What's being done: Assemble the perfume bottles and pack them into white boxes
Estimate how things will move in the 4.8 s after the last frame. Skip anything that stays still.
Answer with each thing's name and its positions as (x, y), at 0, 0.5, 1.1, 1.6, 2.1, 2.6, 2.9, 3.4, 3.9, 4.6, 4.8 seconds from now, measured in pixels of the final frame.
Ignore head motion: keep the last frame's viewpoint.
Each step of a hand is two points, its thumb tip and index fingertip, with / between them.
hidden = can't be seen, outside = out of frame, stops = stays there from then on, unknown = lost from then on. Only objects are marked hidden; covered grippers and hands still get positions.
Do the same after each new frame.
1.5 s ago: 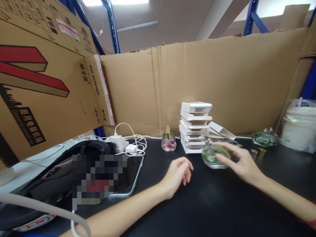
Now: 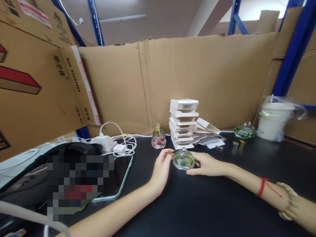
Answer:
round green glass perfume bottle: (184, 160) (185, 160) (185, 160) (185, 160) (186, 160) (186, 160) (186, 160) (190, 164) (195, 167) stops
small silver spray nozzle: (220, 148) hidden hidden hidden (216, 151) (203, 160) (202, 160) (197, 148) (196, 148) (195, 152) (195, 152)
left hand: (171, 156)/(174, 153) (174, 158)/(176, 154) (173, 158)/(176, 155) (174, 159)/(177, 154) (174, 160)/(178, 158) (175, 160)/(177, 158) (185, 162)/(181, 155) (188, 164)/(185, 158) (192, 168)/(190, 160) stops
right hand: (187, 174)/(182, 161) (198, 162)/(194, 155) (206, 150)/(206, 147) (217, 150)/(217, 148) (216, 152)/(210, 150) (205, 165)/(197, 156) (201, 165)/(196, 162) (196, 149)/(194, 152) (197, 145)/(191, 146) (194, 155)/(189, 150) (195, 159)/(187, 150)

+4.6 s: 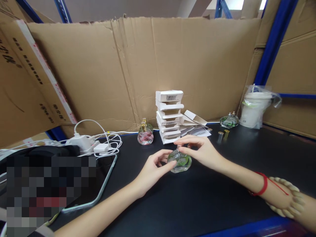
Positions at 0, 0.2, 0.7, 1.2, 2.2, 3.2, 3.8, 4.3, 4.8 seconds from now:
round green glass perfume bottle: (180, 161) (179, 161) (180, 161) (179, 161) (180, 162) (174, 158) (174, 158) (174, 158) (176, 160)
silver bottle cap: (220, 136) (220, 136) (220, 136) (220, 136) (220, 136) hidden hidden (218, 140) (185, 133)
left hand: (177, 162)/(176, 156) (177, 162)/(177, 155) (177, 163)/(176, 156) (177, 164)/(176, 155) (176, 163)/(177, 153) (171, 159)/(171, 149) (169, 157)/(172, 148) (171, 159)/(172, 149) (170, 159)/(175, 145)
right hand: (178, 150)/(173, 145) (179, 154)/(171, 145) (177, 153)/(173, 144) (179, 152)/(174, 147) (179, 155)/(172, 139) (220, 132)/(214, 125) (217, 137)/(214, 132) (219, 135)/(215, 135) (190, 129)/(188, 126)

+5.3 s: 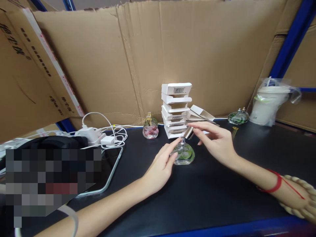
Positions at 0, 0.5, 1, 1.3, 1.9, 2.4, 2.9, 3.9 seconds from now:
round green glass perfume bottle: (183, 154) (183, 154) (183, 155) (182, 155) (156, 140) (151, 136) stops
silver bottle cap: (188, 132) (181, 141) (181, 141) (181, 143) (154, 130) (149, 126) stops
left hand: (176, 153)/(180, 139) (178, 152)/(182, 142) (177, 153)/(182, 143) (179, 154)/(182, 144) (155, 146)/(153, 135) (149, 141)/(142, 132) (149, 139)/(144, 129) (147, 138)/(142, 134)
right hand: (194, 131)/(188, 126) (185, 146)/(178, 136) (185, 154)/(177, 135) (184, 153)/(177, 138) (191, 148)/(185, 146) (191, 150)/(187, 149) (190, 150)/(187, 151) (192, 145)/(189, 146)

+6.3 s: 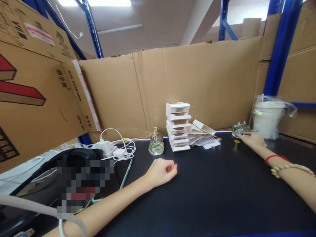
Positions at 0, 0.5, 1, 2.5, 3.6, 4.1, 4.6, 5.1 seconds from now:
round green glass perfume bottle: (240, 131) (237, 127) (233, 122) (179, 163) stops
open white cardboard box: (203, 128) (203, 128) (203, 128) (203, 128) (203, 128) (210, 131) stops
left hand: (174, 166)/(166, 174) (180, 176)/(171, 182) (177, 175)/(168, 181) (177, 167)/(174, 155) (178, 169)/(174, 156) stops

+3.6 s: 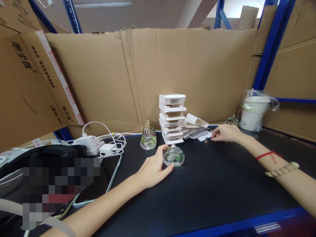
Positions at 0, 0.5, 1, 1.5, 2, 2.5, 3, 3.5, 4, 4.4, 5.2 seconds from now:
open white cardboard box: (197, 121) (204, 124) (207, 125) (206, 125) (207, 126) (207, 127) (209, 128) stops
small silver spray nozzle: hidden hidden hidden hidden hidden hidden hidden hidden hidden (181, 138) (177, 146)
left hand: (172, 163)/(167, 150) (172, 164)/(168, 150) (172, 163)/(167, 149) (172, 163)/(168, 149) (172, 164)/(168, 149) (172, 164)/(168, 149) (172, 164)/(168, 149) (173, 164)/(168, 149) (173, 161)/(169, 154) (176, 163)/(175, 155) (177, 164)/(176, 154)
right hand: (212, 139)/(213, 140) (210, 137)/(216, 138) (214, 136)/(212, 129) (208, 135)/(212, 137) (208, 131)/(209, 135) (207, 135)/(209, 135) (206, 138)/(211, 137) (206, 137)/(207, 136) unknown

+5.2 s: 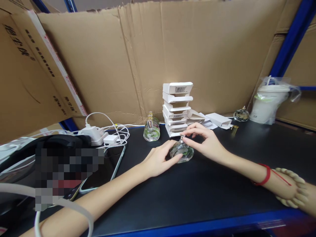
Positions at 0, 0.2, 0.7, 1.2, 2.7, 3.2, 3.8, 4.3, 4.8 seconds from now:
gold bottle cap: (235, 130) (235, 130) (235, 130) (235, 130) (235, 130) (235, 130) (235, 132) (225, 113) (223, 130)
left hand: (181, 155)/(180, 146) (181, 155)/(180, 147) (181, 155)/(178, 150) (181, 155)/(178, 151) (180, 153)/(181, 138) (180, 153)/(181, 140) (180, 153)/(179, 142) (180, 154)/(177, 150) (180, 155)/(176, 152)
right hand: (183, 139)/(179, 136) (182, 140)/(180, 137) (183, 140)/(179, 134) (183, 140)/(179, 135) (184, 144)/(180, 135) (184, 146)/(180, 135) (233, 128)/(233, 125) (217, 114)/(215, 118) (220, 127)/(217, 125)

